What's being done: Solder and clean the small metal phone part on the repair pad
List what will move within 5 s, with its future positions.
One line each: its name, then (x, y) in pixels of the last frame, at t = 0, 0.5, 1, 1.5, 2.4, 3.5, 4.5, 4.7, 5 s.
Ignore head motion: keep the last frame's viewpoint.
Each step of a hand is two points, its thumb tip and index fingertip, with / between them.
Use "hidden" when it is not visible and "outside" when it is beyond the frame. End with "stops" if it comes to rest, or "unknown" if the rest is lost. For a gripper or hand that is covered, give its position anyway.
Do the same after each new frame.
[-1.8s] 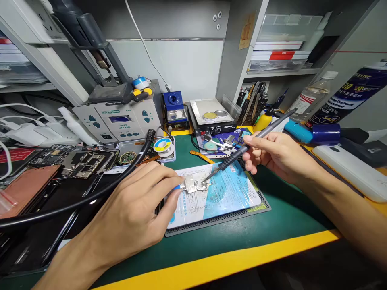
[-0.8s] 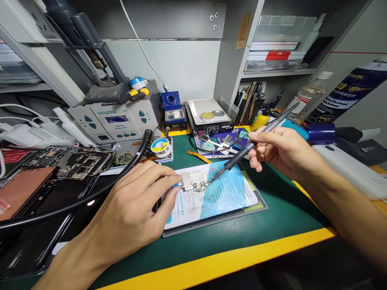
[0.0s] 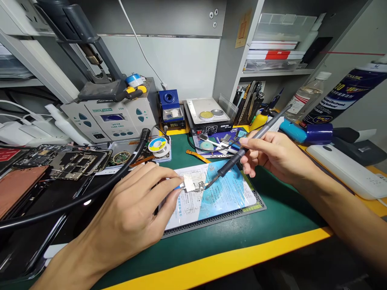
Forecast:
black soldering iron: (243, 151) (243, 151) (243, 150) (250, 148) (247, 146) (245, 146) (253, 140) (257, 139) (258, 139)
small metal phone part with blue tab: (190, 184) (189, 183) (188, 184) (189, 184) (189, 185) (189, 184) (179, 180) (177, 177) (183, 178)
left hand: (174, 193)/(185, 186) (173, 194)/(182, 189) (172, 196)/(181, 191) (175, 195)/(182, 189) (172, 196)/(180, 189) (172, 195)/(182, 188) (170, 186)/(165, 180) (174, 177)/(168, 168) (183, 170)/(178, 163)
right hand: (237, 142)/(247, 160) (236, 142)/(247, 158) (234, 145)/(246, 161) (243, 142)/(256, 151) (242, 138)/(250, 150) (239, 139)/(245, 153) (248, 132)/(253, 143) (251, 131)/(256, 142) (253, 130)/(258, 141)

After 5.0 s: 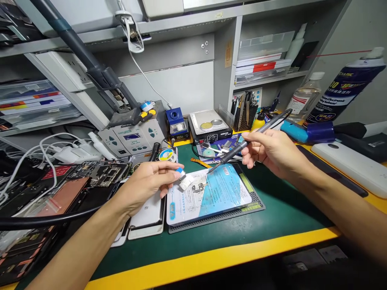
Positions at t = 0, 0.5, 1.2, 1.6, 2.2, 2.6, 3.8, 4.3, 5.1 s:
black soldering iron: (245, 144) (247, 144) (246, 143) (246, 143) (246, 143) (247, 143) (246, 144) (245, 146) (232, 154)
small metal phone part with blue tab: (186, 181) (194, 180) (197, 180) (197, 181) (197, 181) (197, 181) (198, 181) (193, 182) (194, 182)
left hand: (184, 174)/(182, 169) (189, 172)/(190, 169) (196, 170)/(197, 168) (195, 170)/(195, 168) (197, 170)/(198, 169) (197, 171)/(199, 170) (197, 169)/(197, 168) (190, 172)/(191, 167) (192, 170)/(192, 171)
right hand: (240, 137)/(245, 146) (240, 135)/(247, 144) (241, 136)/(245, 144) (243, 136)/(247, 144) (242, 136)/(247, 144) (242, 135)/(246, 143) (240, 136)/(246, 144) (240, 138)/(245, 146) (229, 146)/(235, 156)

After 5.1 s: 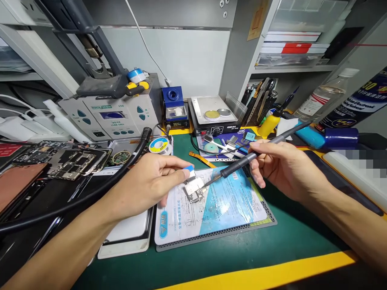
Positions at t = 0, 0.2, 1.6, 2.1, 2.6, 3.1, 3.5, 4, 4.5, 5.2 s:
black soldering iron: (251, 156) (253, 156) (248, 163) stops
right hand: (247, 145)/(255, 160) (252, 144)/(256, 155) (244, 152)/(254, 165) (244, 153)/(253, 168) (245, 153)/(252, 167) (248, 151)/(262, 165) (247, 151)/(259, 163) (244, 152)/(259, 166) (247, 152)/(261, 166) (246, 152)/(257, 165)

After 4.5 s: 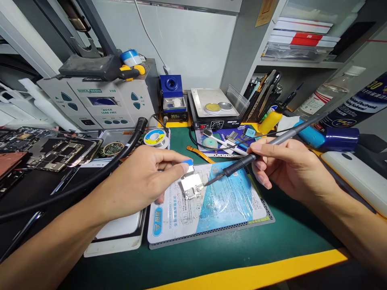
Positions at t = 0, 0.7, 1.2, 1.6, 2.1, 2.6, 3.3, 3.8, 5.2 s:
black soldering iron: (252, 158) (253, 158) (254, 157) (253, 158) (253, 157) (259, 155) (272, 173) (272, 195) (272, 199)
left hand: (192, 167)/(189, 168) (192, 167)/(191, 166) (193, 166)/(189, 166) (194, 166)/(191, 166) (192, 166)/(191, 167) (193, 164)/(192, 167) (193, 164)/(192, 165) (190, 159)/(188, 162) (188, 158)/(187, 169)
right hand: (250, 147)/(264, 163) (249, 147)/(261, 161) (251, 147)/(263, 162) (251, 147)/(262, 161) (250, 148)/(261, 160) (269, 150)/(256, 151) (276, 179)/(271, 168) (283, 201)/(274, 204) (281, 210)/(274, 207)

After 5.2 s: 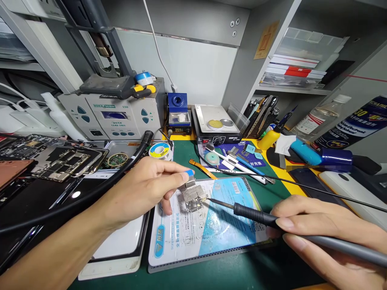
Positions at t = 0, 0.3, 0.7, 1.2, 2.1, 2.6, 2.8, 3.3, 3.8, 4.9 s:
black soldering iron: (275, 222) (275, 222) (279, 188) (273, 183) (272, 194) (270, 196) (269, 197) (269, 197) (268, 197) (264, 199)
left hand: (193, 175)/(191, 185) (195, 174)/(193, 181) (195, 174)/(192, 178) (195, 174)/(190, 188) (192, 175)/(192, 177) (194, 175)/(193, 178) (194, 175)/(192, 178) (193, 174)/(192, 175) (195, 174)/(192, 175) (197, 175)/(195, 178)
right hand: (285, 233)/(278, 231) (286, 235)/(278, 230) (286, 185)/(274, 183) (277, 180)/(266, 180) (276, 196)/(271, 189) (273, 200)/(269, 190) (272, 200)/(269, 192) (273, 201)/(271, 192) (270, 198)/(266, 190) (266, 200)/(260, 192)

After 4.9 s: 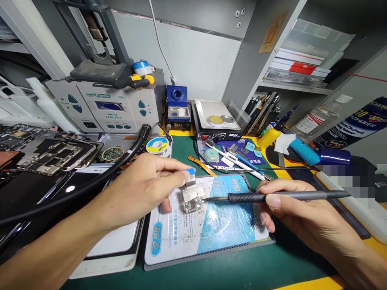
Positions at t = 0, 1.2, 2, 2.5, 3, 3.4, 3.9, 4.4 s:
right hand: (267, 199)/(262, 190) (268, 208)/(266, 197) (267, 211)/(265, 202) (269, 211)/(266, 203) (269, 209)/(268, 199) stops

